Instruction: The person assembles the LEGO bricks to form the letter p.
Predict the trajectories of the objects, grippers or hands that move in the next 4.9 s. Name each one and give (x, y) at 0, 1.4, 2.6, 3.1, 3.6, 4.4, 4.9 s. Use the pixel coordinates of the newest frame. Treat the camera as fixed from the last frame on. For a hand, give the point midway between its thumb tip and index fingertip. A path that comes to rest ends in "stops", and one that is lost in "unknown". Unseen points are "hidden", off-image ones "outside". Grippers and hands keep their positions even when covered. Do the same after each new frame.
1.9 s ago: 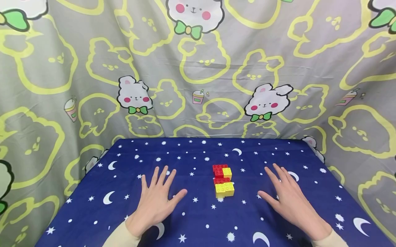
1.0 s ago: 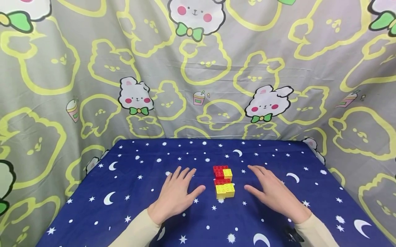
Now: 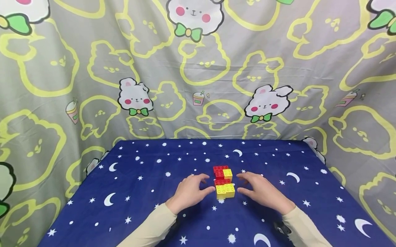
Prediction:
yellow square LEGO brick: (221, 191) (216, 193) (210, 195) stops
yellow square LEGO brick: (230, 190) (225, 192) (221, 189) (219, 186) (214, 185) (212, 188) (211, 189)
left hand: (212, 185) (216, 196) (209, 196) stops
right hand: (238, 185) (226, 192) (222, 189) (219, 187) (215, 186) (211, 189) (212, 189)

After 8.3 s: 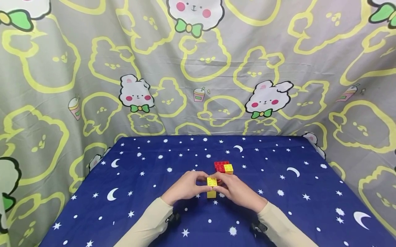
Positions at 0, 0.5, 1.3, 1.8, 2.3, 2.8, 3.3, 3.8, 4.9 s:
right hand: (211, 185) (210, 185) (211, 185) (211, 186) (212, 187) (211, 186) (219, 179) (227, 173) (231, 181)

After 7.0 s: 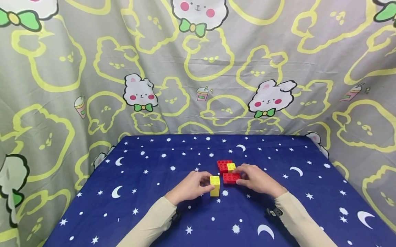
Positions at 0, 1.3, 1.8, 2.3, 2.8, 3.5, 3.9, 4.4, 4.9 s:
flat red rectangular LEGO brick: (232, 178) (231, 173) (230, 172) (226, 173) (222, 176) stops
left hand: (215, 186) (216, 184) (214, 178) (215, 173) (215, 175) (214, 179) stops
right hand: (235, 179) (235, 175) (232, 174) (229, 175) (225, 178) stops

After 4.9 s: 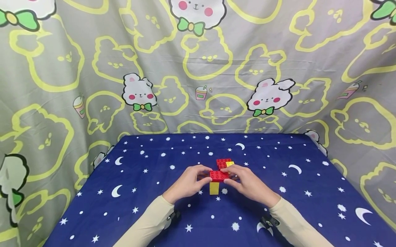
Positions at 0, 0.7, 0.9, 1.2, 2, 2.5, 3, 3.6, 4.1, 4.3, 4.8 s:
yellow square LEGO brick: (230, 163) (230, 163) (230, 163) (230, 163) (230, 163) (230, 163) (230, 163) (230, 167) (231, 168) stops
right hand: (222, 178) (222, 178) (222, 178) (222, 178) (222, 178) (221, 177) (227, 166) (233, 165) (233, 168) stops

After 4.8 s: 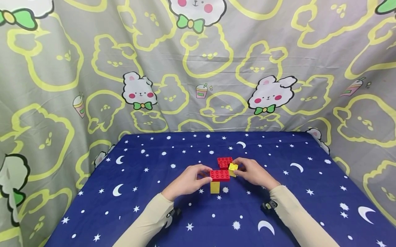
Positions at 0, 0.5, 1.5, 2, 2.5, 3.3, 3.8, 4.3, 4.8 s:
yellow square LEGO brick: (233, 169) (233, 165) (227, 161) (223, 164) (218, 168) (216, 170) stops
right hand: (233, 169) (234, 164) (228, 161) (223, 164) (219, 168) (216, 170) stops

